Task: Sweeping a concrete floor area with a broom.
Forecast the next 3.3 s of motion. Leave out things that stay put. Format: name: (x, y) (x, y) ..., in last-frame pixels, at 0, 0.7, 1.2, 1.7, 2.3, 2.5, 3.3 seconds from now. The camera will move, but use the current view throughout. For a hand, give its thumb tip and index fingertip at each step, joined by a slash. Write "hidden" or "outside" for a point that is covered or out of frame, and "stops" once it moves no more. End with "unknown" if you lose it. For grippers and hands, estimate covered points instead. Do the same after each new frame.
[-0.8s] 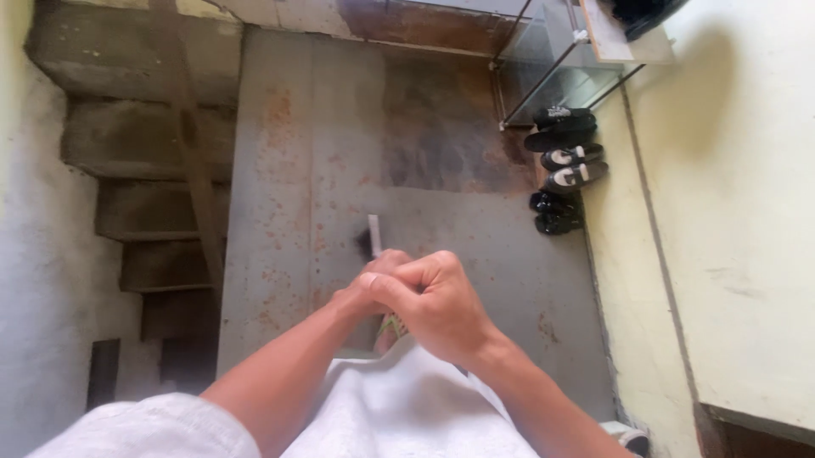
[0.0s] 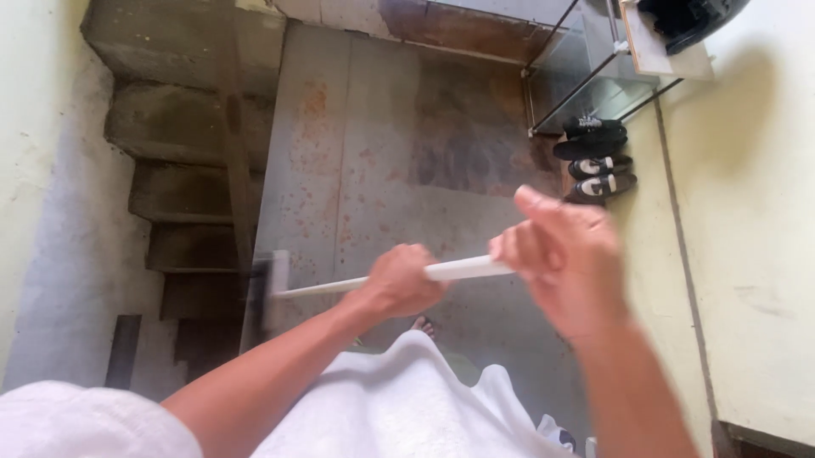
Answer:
white-handled broom with dark bristles: (344, 286) (418, 279) (373, 297) (415, 306) (461, 316) (464, 346) (549, 287)
left hand: (447, 281)/(435, 281) (468, 280)/(459, 280) (429, 292)/(420, 291) (546, 300)/(530, 298) (489, 321)/(479, 311) (499, 334)/(488, 325) (476, 329)/(504, 333)
right hand: (533, 193)/(558, 258) (471, 264)/(491, 303) (500, 266)/(506, 301) (614, 292)/(629, 347) (539, 317)/(554, 347) (586, 311)/(597, 341) (548, 347)/(577, 375)

